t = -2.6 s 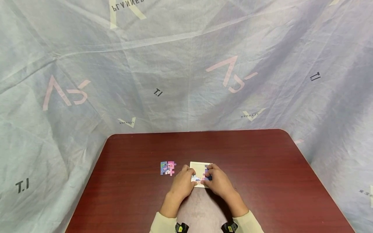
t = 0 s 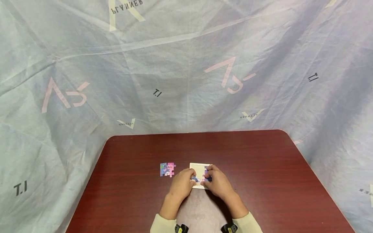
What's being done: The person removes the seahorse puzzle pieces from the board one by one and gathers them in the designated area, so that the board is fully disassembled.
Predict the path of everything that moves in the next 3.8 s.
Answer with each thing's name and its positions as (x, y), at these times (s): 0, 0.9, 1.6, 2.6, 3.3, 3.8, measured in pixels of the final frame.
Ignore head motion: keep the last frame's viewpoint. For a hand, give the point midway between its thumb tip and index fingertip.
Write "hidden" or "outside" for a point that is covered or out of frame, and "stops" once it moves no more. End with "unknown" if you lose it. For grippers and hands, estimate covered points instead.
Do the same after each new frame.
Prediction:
blue and orange corner puzzle piece: (194, 180) (194, 180) (193, 181) (188, 180) (183, 177) (179, 174)
left hand: (197, 180) (195, 178) (194, 177) (189, 176) (184, 174) (180, 172)

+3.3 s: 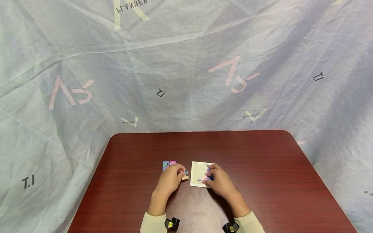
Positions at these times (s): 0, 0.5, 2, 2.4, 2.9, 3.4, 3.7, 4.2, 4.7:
blue and orange corner puzzle piece: (185, 176) (181, 172) (168, 174) (165, 174) (165, 176) stops
left hand: (186, 173) (182, 171) (169, 169) stops

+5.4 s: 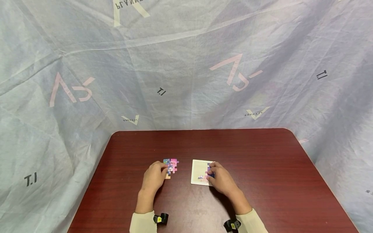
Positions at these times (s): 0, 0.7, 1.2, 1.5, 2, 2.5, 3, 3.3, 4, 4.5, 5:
left hand: (170, 168) (178, 169) (190, 172) (194, 174) (200, 177) (205, 179) stops

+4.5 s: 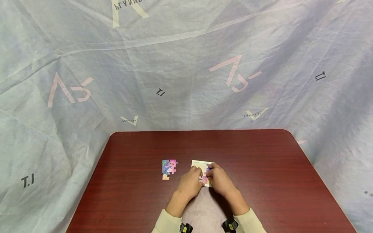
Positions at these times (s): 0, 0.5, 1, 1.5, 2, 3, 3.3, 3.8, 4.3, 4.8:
pink edge puzzle piece: (203, 179) (203, 179) (202, 180) (201, 179) (199, 178) (197, 178) (195, 177) (192, 176) (191, 176) (187, 175)
left hand: (204, 181) (204, 181) (204, 182) (203, 181) (201, 179) (199, 179) (197, 178) (195, 176) (193, 176) (189, 176)

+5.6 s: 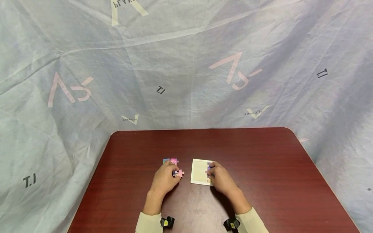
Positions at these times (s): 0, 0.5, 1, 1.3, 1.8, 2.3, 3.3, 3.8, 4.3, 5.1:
left hand: (181, 174) (176, 174) (175, 174) (176, 172) (179, 172) (187, 175) (206, 182) (209, 183) stops

